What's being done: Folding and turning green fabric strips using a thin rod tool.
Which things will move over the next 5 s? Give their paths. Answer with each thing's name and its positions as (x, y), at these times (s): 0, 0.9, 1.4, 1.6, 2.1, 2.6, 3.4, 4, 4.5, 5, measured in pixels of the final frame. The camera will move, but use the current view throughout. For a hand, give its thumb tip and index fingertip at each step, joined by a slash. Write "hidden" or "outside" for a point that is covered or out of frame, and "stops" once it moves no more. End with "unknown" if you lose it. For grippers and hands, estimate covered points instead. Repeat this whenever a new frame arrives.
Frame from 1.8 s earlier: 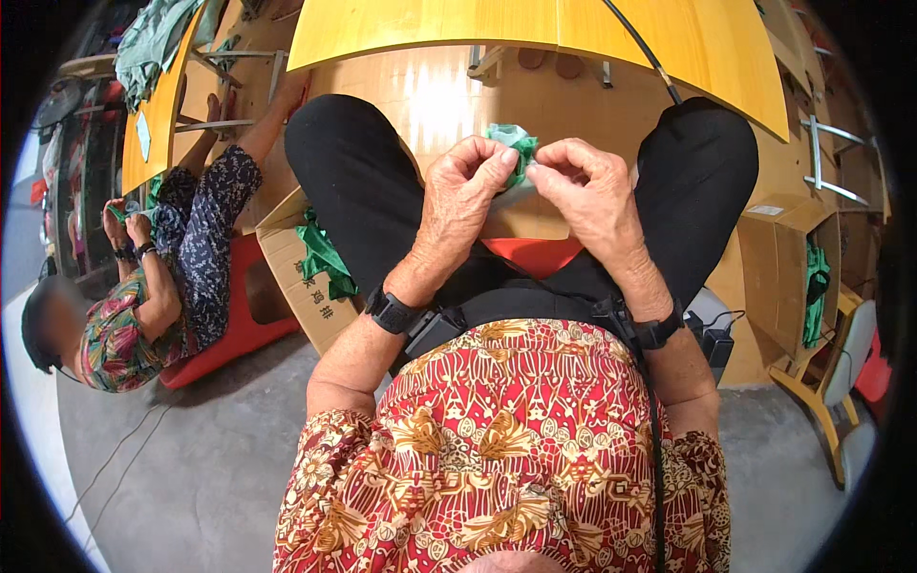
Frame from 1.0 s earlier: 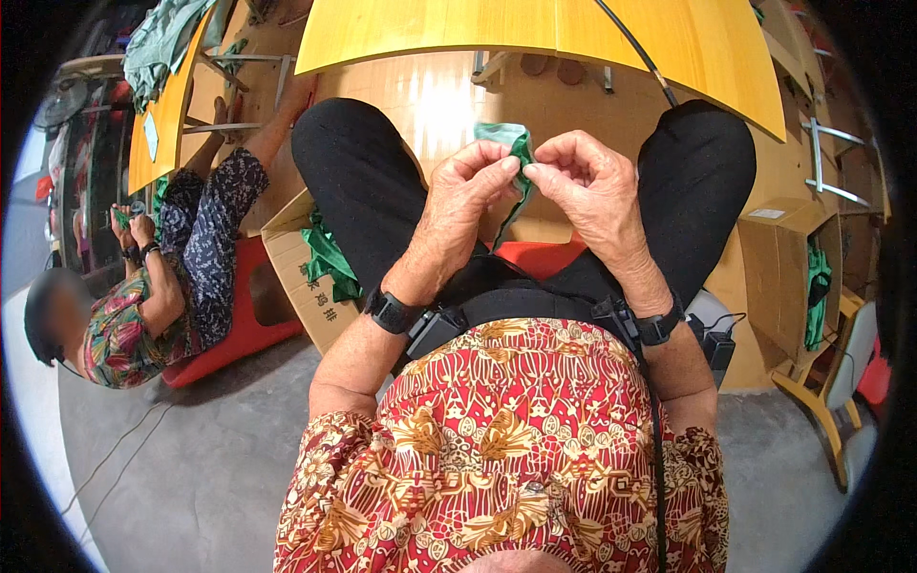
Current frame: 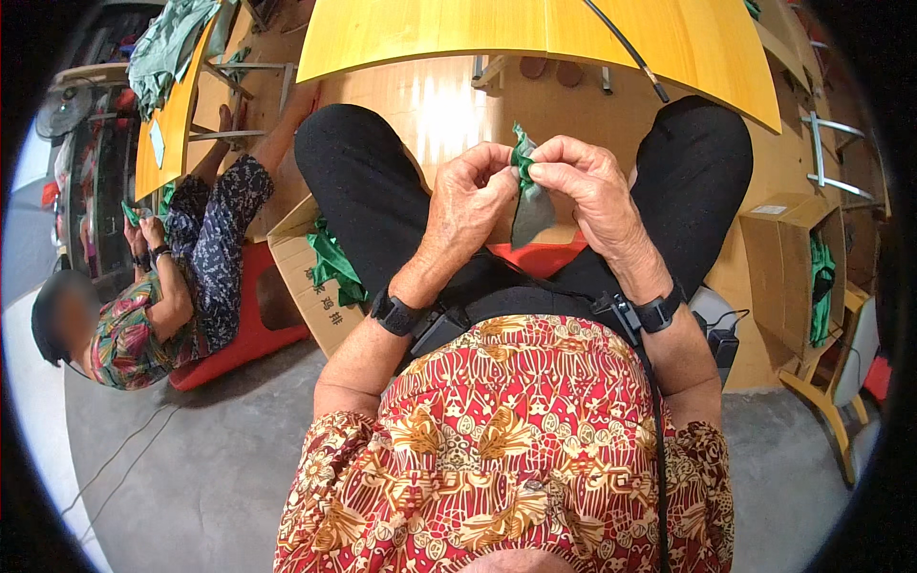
green fabric piece: (527, 182) (526, 176) (529, 183) (540, 206) (533, 215) (536, 198) (523, 209) (524, 198) (516, 189) (510, 175)
left hand: (517, 174)/(521, 171) (529, 171)/(521, 143) (513, 171)/(513, 166) (518, 174)/(518, 175) (506, 159)/(512, 172) (519, 178)/(508, 172) (506, 172)/(514, 182) (514, 179)/(505, 179) (508, 174)/(503, 164) (498, 163)/(498, 158)
right hand: (540, 165)/(533, 169) (545, 160)/(546, 158) (536, 161)/(531, 157) (543, 156)/(538, 154) (534, 164)/(529, 157) (539, 165)/(532, 163) (536, 175)/(533, 168) (541, 164)/(535, 168) (530, 182)/(523, 183) (531, 168)/(527, 169)

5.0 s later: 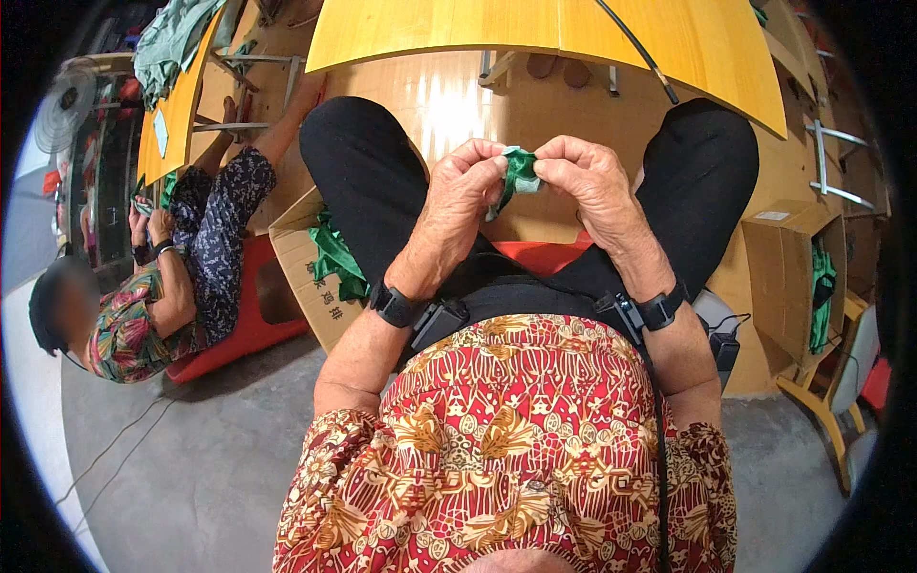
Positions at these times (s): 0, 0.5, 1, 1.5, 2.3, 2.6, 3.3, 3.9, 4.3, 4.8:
green fabric piece: (517, 173) (518, 187) (522, 205) (515, 185) (519, 172) (528, 170) (524, 170) (522, 185) (523, 180) (514, 199)
left hand: (506, 161)/(506, 156) (505, 165)/(501, 149) (510, 176)/(520, 178) (497, 161)/(505, 161) (518, 177)/(518, 172) (514, 173)/(518, 171) (507, 167)/(512, 164) (507, 160)/(514, 168) (512, 180)/(502, 160) (497, 191)/(503, 175)
right hand: (539, 167)/(535, 168) (541, 172)/(537, 173) (532, 174)/(530, 175) (545, 156)/(549, 152) (539, 167)/(535, 160) (546, 167)/(541, 166) (537, 160)/(546, 161) (539, 172)/(529, 169) (537, 168)/(529, 172) (527, 193)/(525, 196)

